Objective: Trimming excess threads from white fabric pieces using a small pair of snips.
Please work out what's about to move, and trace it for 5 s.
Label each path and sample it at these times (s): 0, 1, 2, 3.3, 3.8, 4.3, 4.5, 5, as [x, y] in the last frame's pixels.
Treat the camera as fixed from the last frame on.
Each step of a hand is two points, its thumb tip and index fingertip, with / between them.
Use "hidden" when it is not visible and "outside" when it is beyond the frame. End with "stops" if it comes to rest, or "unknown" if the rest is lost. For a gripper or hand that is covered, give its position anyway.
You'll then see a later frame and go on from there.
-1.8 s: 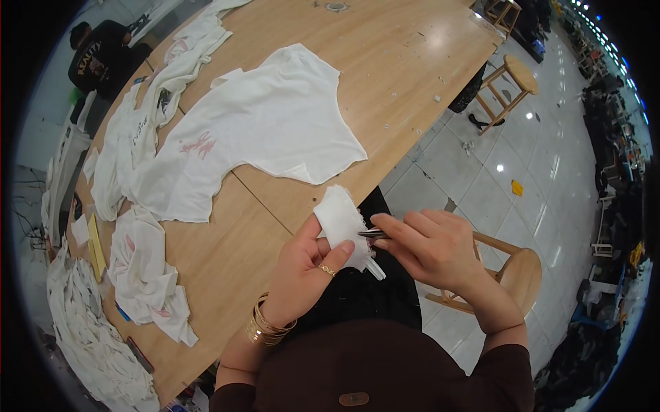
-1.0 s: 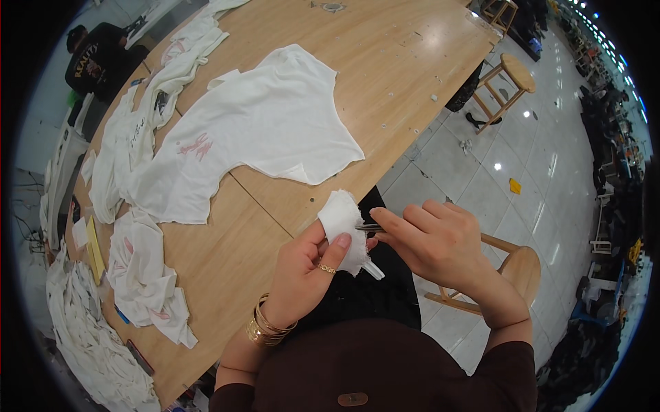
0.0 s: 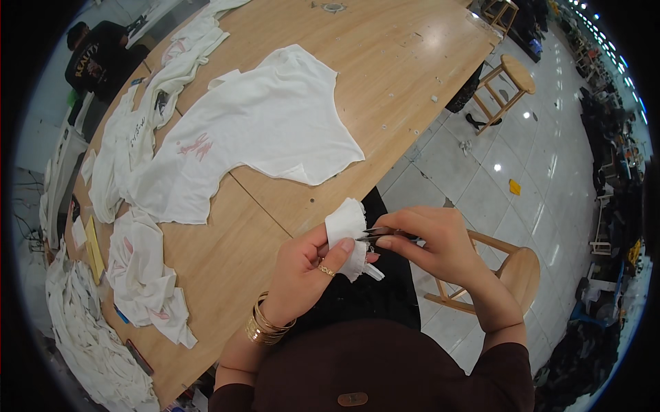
small white fabric band: [348, 233] [353, 233] [355, 229] [345, 217] [339, 212] [359, 226] [362, 245] [352, 226]
small thread snips: [384, 233] [388, 236] [395, 245] [439, 184] [435, 198] [406, 211] [404, 208] [393, 239]
left hand: [351, 242]/[363, 226] [356, 247]/[360, 229] [359, 247]/[349, 244] [345, 235]/[336, 185] [346, 238]/[317, 178] [364, 257]/[346, 201] [365, 259]/[362, 215] [353, 250]/[332, 195]
right hand: [383, 246]/[382, 228] [384, 241]/[392, 232] [368, 256]/[391, 247] [430, 190]/[442, 179] [420, 203]/[430, 177] [372, 224]/[372, 225] [374, 214]/[377, 213] [394, 247]/[400, 227]

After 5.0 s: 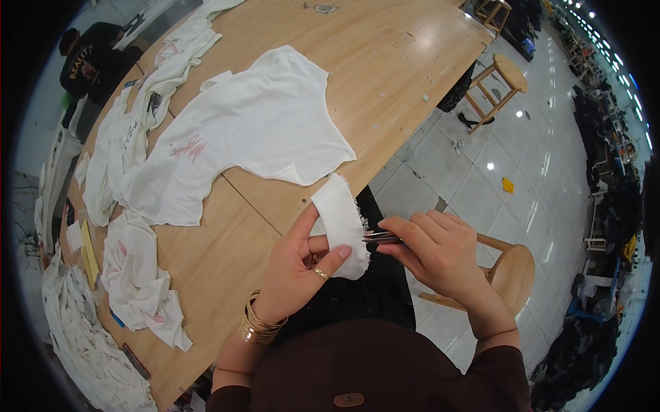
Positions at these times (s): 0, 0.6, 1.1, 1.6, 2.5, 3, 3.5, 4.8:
left hand: [345, 250]/[324, 195] [347, 250]/[323, 196] [347, 248]/[321, 196] [348, 249]/[324, 196] [347, 250]/[324, 199] [349, 252]/[346, 227] [351, 254]/[350, 233] [349, 240]/[351, 233]

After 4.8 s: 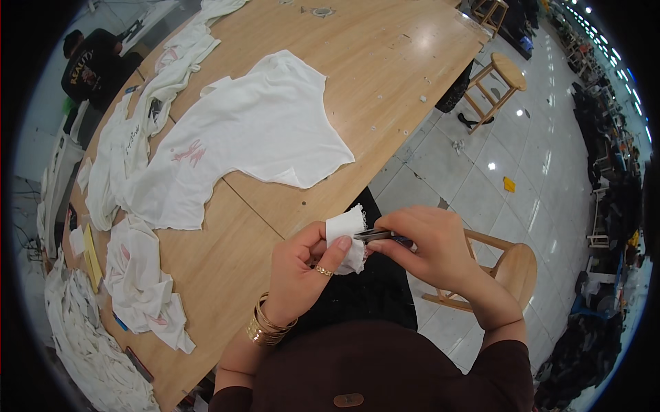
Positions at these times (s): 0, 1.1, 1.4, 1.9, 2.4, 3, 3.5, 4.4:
small white fabric band: [348, 232] [349, 232] [353, 228] [339, 226] [344, 223] [346, 225] [348, 224] [365, 246]
small thread snips: [381, 235] [384, 243] [390, 246] [417, 211] [386, 252] [414, 227] [404, 236] [415, 248]
left hand: [346, 241]/[348, 234] [347, 244]/[340, 243] [346, 234]/[337, 238] [333, 231]/[340, 206] [346, 243]/[339, 207] [344, 244]/[339, 206] [345, 243]/[337, 207] [360, 246]/[364, 244]
right hand: [378, 244]/[387, 229] [359, 258]/[386, 245] [363, 264]/[393, 250] [401, 213]/[414, 206] [365, 236]/[365, 224] [389, 220]/[389, 219] [376, 235]/[383, 228] [386, 258]/[389, 245]

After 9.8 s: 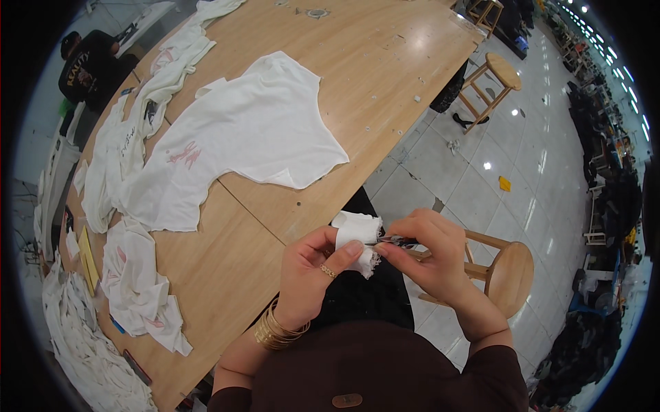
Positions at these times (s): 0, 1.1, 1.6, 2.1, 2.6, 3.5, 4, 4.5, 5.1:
small white fabric band: [358, 235] [354, 233] [353, 235] [353, 236] [348, 233] [357, 245] [346, 239] [337, 237] [338, 236]
small thread snips: [397, 241] [379, 243] [395, 237] [399, 244] [433, 211] [397, 205] [403, 215] [380, 241] [377, 244]
left hand: [355, 246]/[359, 242] [355, 247]/[357, 240] [354, 247]/[356, 241] [356, 249]/[356, 243] [339, 234]/[343, 221] [359, 267]/[358, 233] [351, 265]/[343, 218] [345, 257]/[333, 211] [346, 255]/[334, 208]
right hand: [381, 248]/[392, 236] [391, 247]/[396, 238] [373, 247]/[388, 234] [367, 255]/[393, 245] [408, 221]/[421, 219] [368, 215]/[367, 219] [386, 231]/[389, 191] [382, 257]/[384, 227] [386, 254]/[387, 233]

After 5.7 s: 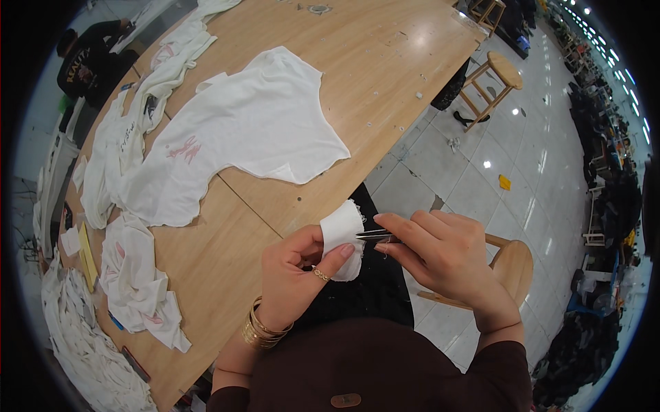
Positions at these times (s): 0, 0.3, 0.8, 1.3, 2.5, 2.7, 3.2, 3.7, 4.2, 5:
small thread snips: [381, 236] [380, 235] [379, 234] [377, 234] [382, 236] [384, 233] [388, 237] [397, 244] [424, 224] [423, 224]
left hand: [347, 250]/[343, 232] [348, 251]/[345, 235] [348, 252]/[344, 237] [349, 244]/[345, 235] [346, 242]/[345, 234] [346, 243]/[346, 236] [345, 242]/[346, 238] [350, 239]/[344, 237] [329, 225]/[323, 233] [344, 235]/[338, 243]
right hand: [390, 246]/[390, 224] [388, 245]/[393, 224] [391, 242]/[394, 224] [395, 238]/[395, 224] [375, 245]/[378, 227] [368, 249]/[384, 230] [355, 250]/[393, 242] [364, 260]/[404, 249] [385, 237]/[402, 223] [385, 234]/[392, 230]

